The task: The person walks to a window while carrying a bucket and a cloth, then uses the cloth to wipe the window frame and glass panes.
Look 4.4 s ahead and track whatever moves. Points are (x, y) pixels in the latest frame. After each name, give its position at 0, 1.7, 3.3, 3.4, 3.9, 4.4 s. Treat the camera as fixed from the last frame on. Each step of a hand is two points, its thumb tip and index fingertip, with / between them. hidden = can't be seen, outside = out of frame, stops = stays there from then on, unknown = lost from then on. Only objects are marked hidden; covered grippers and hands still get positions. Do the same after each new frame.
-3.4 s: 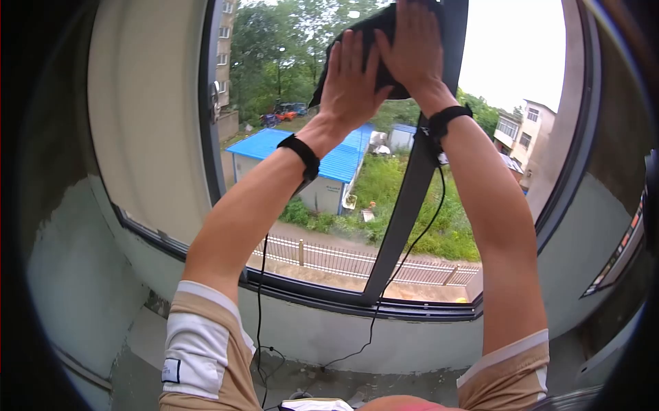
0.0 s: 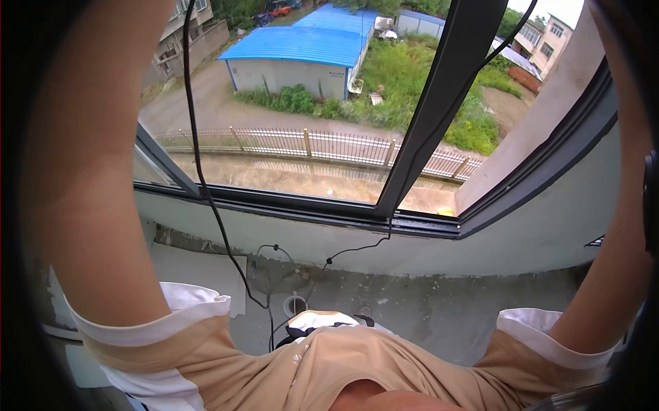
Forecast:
dark gray cloth: hidden outside hidden (352, 95) (371, 117) (374, 132)

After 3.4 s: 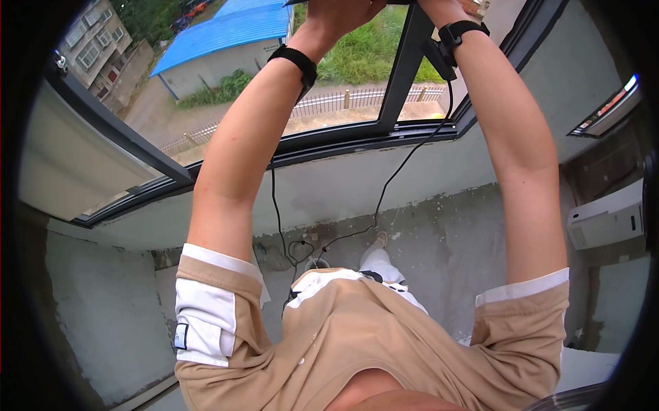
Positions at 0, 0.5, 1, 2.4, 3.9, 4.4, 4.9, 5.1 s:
dark gray cloth: (355, 2) (373, 21) (374, 36) (388, 109) (409, 126) (422, 127) (442, 121) (441, 121)
left hand: outside (383, 27)/outside (378, 56)/(377, 21) (387, 142)/(373, 114) (409, 151)/(409, 134) (432, 152)/(428, 132) (453, 144)/(451, 128) (451, 148)/(449, 130)
right hand: outside outside (389, 7)/outside (405, 128)/(404, 105) (415, 149)/(415, 130) (430, 146)/(433, 126) (450, 139)/(453, 122) (449, 133)/(450, 119)

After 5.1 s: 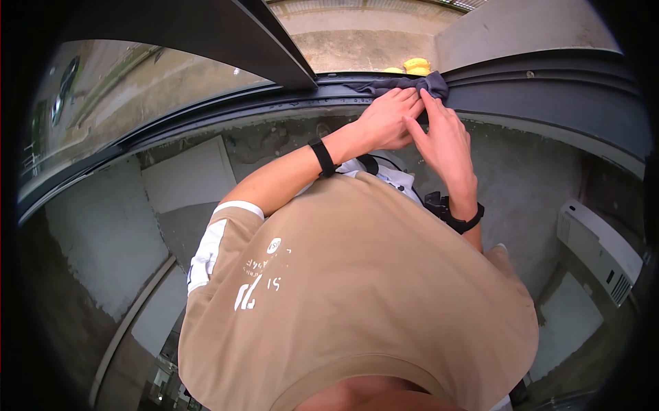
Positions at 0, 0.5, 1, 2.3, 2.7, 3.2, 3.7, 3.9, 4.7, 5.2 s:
dark gray cloth: (412, 87) (371, 84) (398, 92) (388, 94) (389, 93) (385, 93) (362, 90) (363, 91) (363, 87) (369, 87)
left hand: (414, 130)/(424, 101) (354, 135)/(365, 99) (390, 133)/(401, 102) (371, 126)/(380, 103) (381, 129)/(390, 101) (374, 120)/(372, 104) (347, 118)/(345, 106) (345, 116)/(348, 106) (336, 135)/(347, 106) (358, 129)/(365, 102)
right hand: (408, 120)/(427, 92) (367, 134)/(374, 91) (397, 132)/(421, 99) (399, 127)/(411, 109) (399, 125)/(414, 106) (392, 124)/(409, 111) (368, 121)/(387, 116) (376, 108)/(387, 104) (408, 50)/(406, 49) (392, 63)/(400, 51)

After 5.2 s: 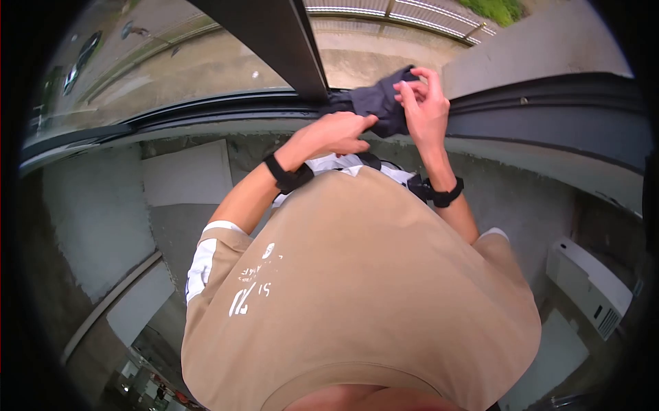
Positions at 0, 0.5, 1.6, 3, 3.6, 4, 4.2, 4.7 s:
dark gray cloth: (379, 105) (397, 112) (368, 108) (317, 113) (407, 113) (418, 116) (424, 116) (430, 116)
left hand: (363, 144)/(373, 120) (399, 151)/(403, 143) (318, 142)/(327, 117) (281, 142)/(283, 119) (387, 152)/(399, 122) (407, 147)/(411, 120) (407, 123)/(405, 103) (419, 131)/(409, 121)
right hand: (403, 84)/(411, 75) (415, 87)/(422, 75) (412, 77)/(416, 67) (436, 129)/(420, 105) (423, 169)/(416, 147) (416, 173)/(421, 159) (419, 165)/(425, 156) (412, 159)/(416, 151)

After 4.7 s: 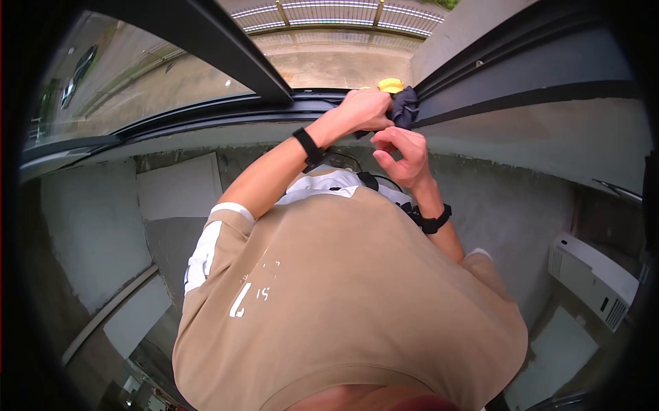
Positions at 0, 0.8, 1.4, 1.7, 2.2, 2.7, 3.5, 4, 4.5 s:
dark gray cloth: (399, 108) (364, 112) (417, 110) (484, 81) hidden hidden hidden hidden hidden
left hand: (388, 125)/(378, 116) (333, 118)/(319, 112) (412, 107)/(421, 95) (481, 66)/(502, 57) unknown
right hand: (373, 150)/(379, 142) (367, 154)/(373, 147) (386, 166)/(392, 158) (382, 158)/(389, 153) (388, 150)/(396, 149) (389, 146)/(396, 144) (382, 148)/(387, 146) (394, 145)/(398, 142) unknown

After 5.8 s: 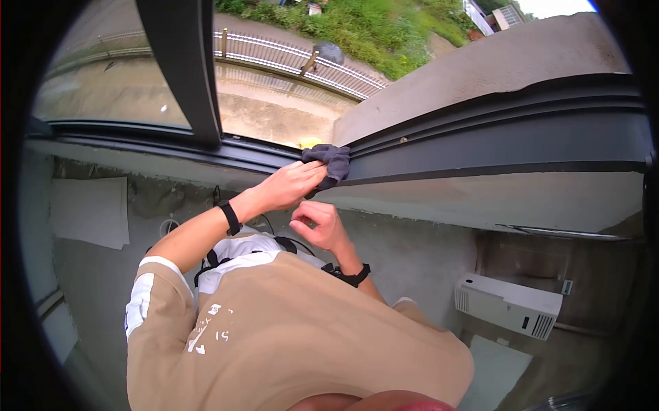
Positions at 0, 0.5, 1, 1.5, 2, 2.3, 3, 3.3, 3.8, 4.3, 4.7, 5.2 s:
dark gray cloth: (327, 164) (303, 175) (228, 163) (235, 165) (249, 176) (260, 181) (237, 154) (240, 165) (238, 171) (231, 162) (234, 173) (209, 108)
left hand: (311, 188)/(325, 172) (286, 184)/(303, 161) (216, 183)/(220, 151) (225, 177)/(221, 165) (237, 162)/(223, 160) (239, 186)/(235, 167) (231, 137)/(232, 129) (230, 164)/(237, 141) (225, 186)/(242, 159) (174, 178)/(184, 159) (162, 169)/(172, 149) (178, 158)/(188, 142)
right hand: (292, 223)/(299, 220) (289, 212)/(291, 213) (222, 197)/(243, 173) (235, 211)/(247, 195) (281, 175)/(283, 171) (292, 159)/(302, 151) (244, 160)/(253, 133) (245, 157)/(240, 157) (238, 159)/(233, 161) (235, 153)/(236, 160) (230, 143)/(234, 149) (228, 44)/(241, 45)

